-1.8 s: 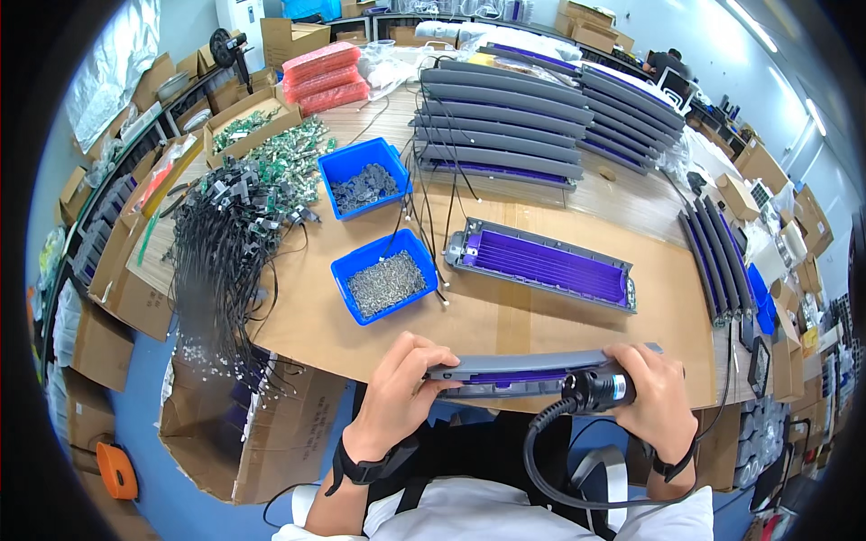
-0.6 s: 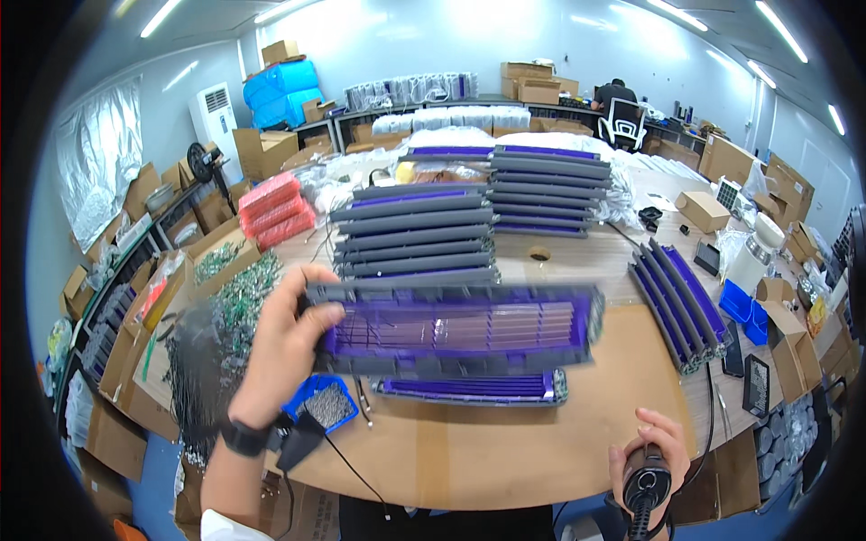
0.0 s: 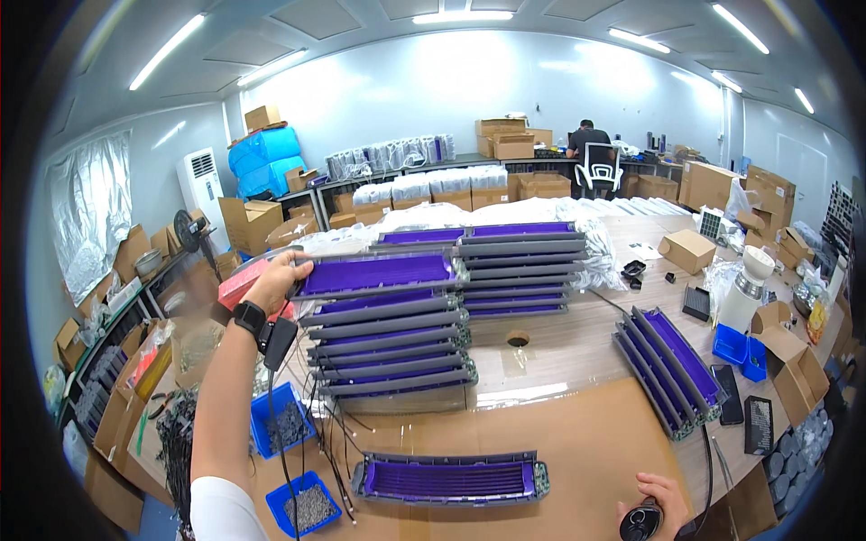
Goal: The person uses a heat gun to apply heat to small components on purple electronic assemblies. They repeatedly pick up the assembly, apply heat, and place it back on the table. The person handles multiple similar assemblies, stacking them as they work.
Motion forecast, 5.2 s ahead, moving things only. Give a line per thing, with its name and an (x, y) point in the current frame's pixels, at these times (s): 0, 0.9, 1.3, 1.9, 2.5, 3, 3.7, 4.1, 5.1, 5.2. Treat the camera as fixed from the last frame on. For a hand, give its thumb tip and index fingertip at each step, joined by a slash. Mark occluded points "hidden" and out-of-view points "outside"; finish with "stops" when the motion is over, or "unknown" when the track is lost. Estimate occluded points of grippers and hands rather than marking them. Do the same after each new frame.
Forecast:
black corded electric screwdriver: (643, 522) (505, 503) outside outside outside outside (366, 492) (373, 506) stops
gray and purple grille assembly: (451, 479) (451, 479) (461, 503) (444, 511) (450, 519) outside (449, 528) (450, 536) outside outside
thin black cable with gray clip: hidden hidden hidden hidden hidden outside (370, 512) (373, 529) (384, 538) (385, 538)
left hand: (311, 267)/(312, 261) (293, 308)/(295, 297) (200, 454)/(196, 441) (253, 437)/(240, 429) unknown
right hand: (625, 503)/(641, 482) (522, 504)/(505, 491) (548, 539)/(524, 527) outside/(511, 533) outside/(520, 537) outside/(425, 532) (382, 506)/(366, 482) (394, 522)/(379, 497) (395, 528)/(383, 505) (396, 528)/(383, 504)

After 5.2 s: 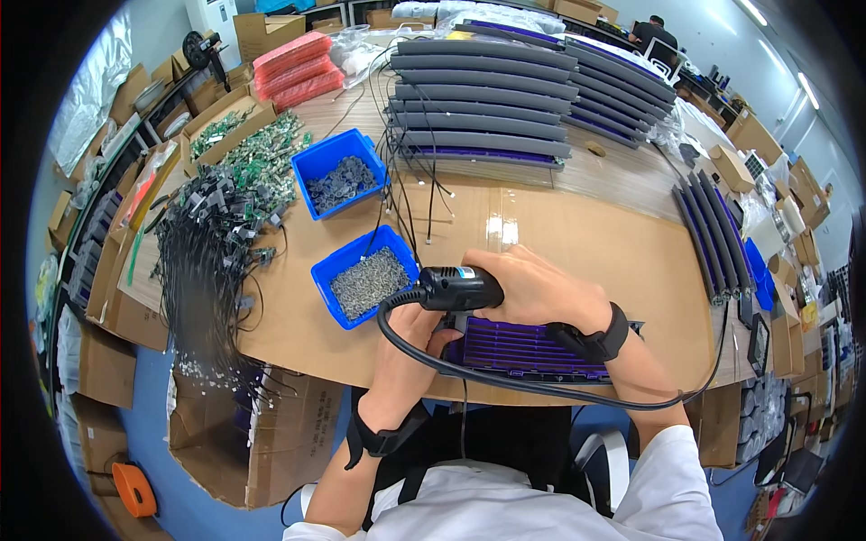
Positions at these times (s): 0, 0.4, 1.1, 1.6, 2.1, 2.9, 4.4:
black corded electric screwdriver: (463, 288) (449, 299) (430, 303) (406, 299) (406, 298) (406, 303) (451, 216)
gray and purple grille assembly: (530, 349) (524, 357) (509, 356) (488, 352) stops
thin black cable with gray clip: (460, 329) (451, 336) (436, 344) (414, 341) stops
left hand: (449, 332)/(452, 301) (441, 344)/(441, 311) (425, 352)/(425, 324) (409, 351)/(401, 321) (407, 352)/(404, 325) (413, 354)/(407, 322) (415, 349)/(410, 326)
right hand: (484, 311)/(474, 277) (474, 320)/(461, 285) (454, 327)/(433, 288) (431, 324)/(414, 286) (429, 329)/(416, 288) (428, 328)/(418, 292) (381, 246)/(393, 197)

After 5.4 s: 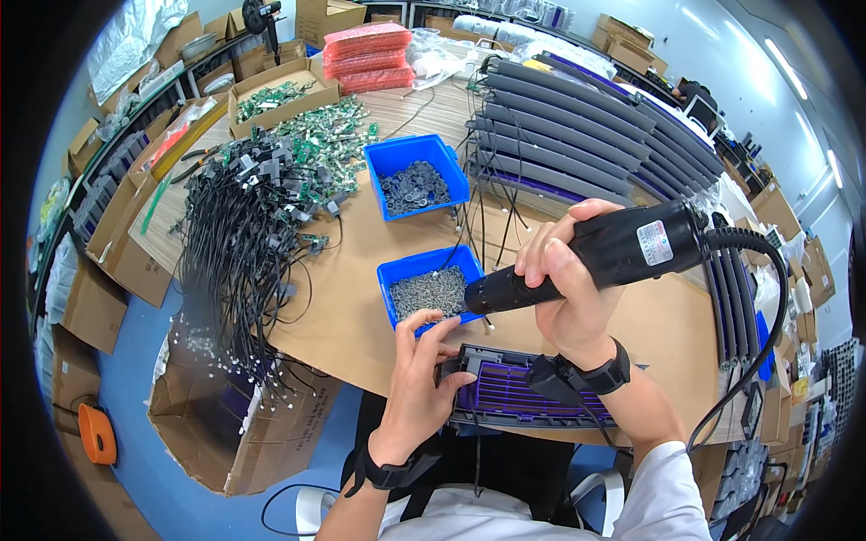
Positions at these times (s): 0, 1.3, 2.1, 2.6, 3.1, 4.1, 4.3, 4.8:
black corded electric screwdriver: (602, 253) (602, 264) (641, 308) (617, 308) (592, 299) (617, 258) (574, 249) (570, 244)
left hand: (469, 375)/(459, 323) (469, 379)/(465, 321) (468, 376)/(469, 350) stops
right hand: (546, 246)/(575, 201) (537, 267)/(570, 214) (536, 338)/(559, 280) (512, 347)/(536, 292) (494, 353)/(518, 301) (528, 271)/(560, 218) (504, 251)/(533, 208) (507, 246)/(534, 203)

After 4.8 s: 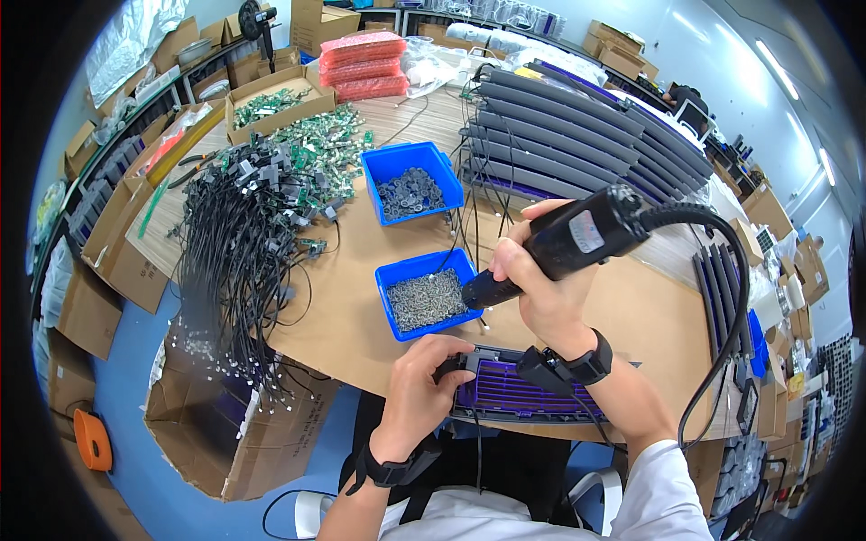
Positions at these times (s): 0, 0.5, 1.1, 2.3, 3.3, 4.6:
black corded electric screwdriver: (562, 243) (587, 249) (593, 254) (595, 257) (610, 259) (559, 287)
thin black cable with gray clip: (471, 364) (472, 365) (472, 365) (472, 364) (472, 364) (475, 418)
left hand: (466, 375)/(467, 348) (468, 376)/(461, 324) (467, 376)/(458, 316) (469, 375)/(459, 321) (471, 374)/(463, 331) (470, 375)/(461, 349)
right hand: (502, 247)/(526, 205) (521, 249)/(548, 205) (527, 251)/(554, 205) (523, 260)/(553, 212) (532, 266)/(560, 213) (461, 328)/(484, 275)

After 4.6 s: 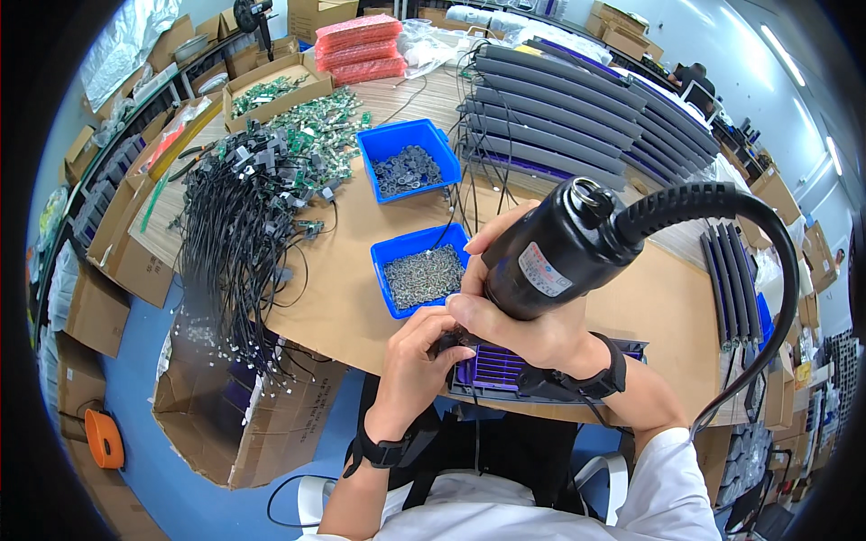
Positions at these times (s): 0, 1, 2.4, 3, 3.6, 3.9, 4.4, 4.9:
black corded electric screwdriver: (555, 257) (556, 260) (648, 267) (611, 417) (613, 452) (612, 462) (665, 431) (701, 411)
gray and purple grille assembly: (530, 371) (529, 371) (546, 364) (547, 384) (551, 398) (551, 404) (562, 370) (584, 203)
thin black cable with gray clip: (475, 399) (477, 401) (470, 387) hidden hidden hidden hidden (537, 295)
left hand: (470, 354)/(460, 327) (472, 354)/(461, 327) (477, 355)/(463, 314) (470, 380)/(474, 360) (463, 400)/(475, 388) (459, 404)/(474, 396) (489, 358)/(491, 336) (533, 163)/(524, 157)
right hand: (453, 302)/(475, 245) (452, 305)/(475, 246) (570, 311)/(594, 255) (629, 418)/(633, 379) (607, 430)/(632, 401) (607, 437)/(631, 411) (650, 408)/(682, 387) (685, 406)/(713, 381)

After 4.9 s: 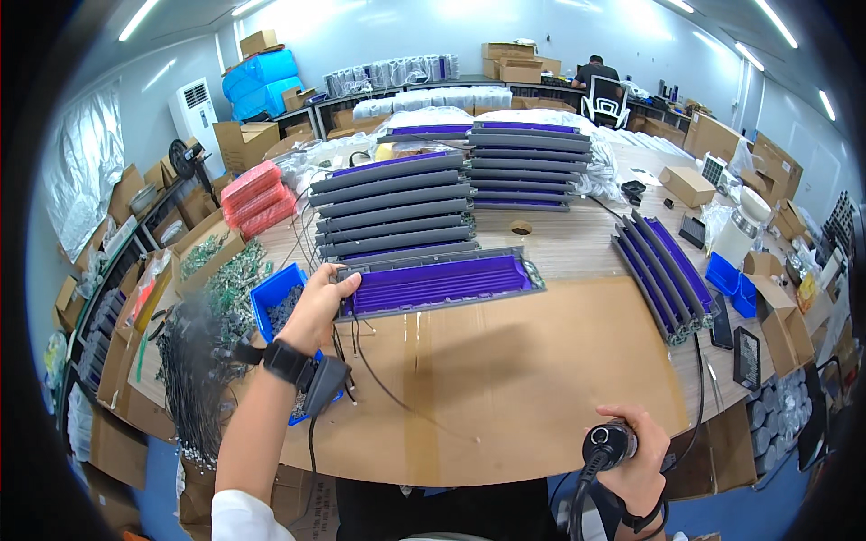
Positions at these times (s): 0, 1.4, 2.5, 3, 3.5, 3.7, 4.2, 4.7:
black corded electric screwdriver: (609, 445) (716, 304) (689, 332) (641, 338) (562, 278) (565, 298) (590, 430) (526, 447)
thin black cable with gray clip: (386, 385) hidden (394, 364) stops
stack of gray and purple assemblies: (663, 277) (662, 278) (612, 329) (532, 363) (484, 325) stops
gray and purple grille assembly: hidden (672, 267) (619, 322) (534, 357) (483, 317) (476, 320) (466, 423) (440, 426)
left hand: (359, 276)/(358, 271) (596, 305)/(573, 298) (660, 383)/(602, 349) (621, 415)/(535, 398) (564, 360)/(500, 356) (502, 361)/(491, 360) (449, 433)/(471, 436) (420, 460)/(444, 459)
right hand: (591, 444)/(610, 411) (703, 292)/(702, 294) (682, 362)/(663, 333) (634, 378)/(606, 345) (573, 317)/(557, 292) (576, 319)/(560, 296) (596, 425)/(560, 401) (536, 446)/(499, 419)

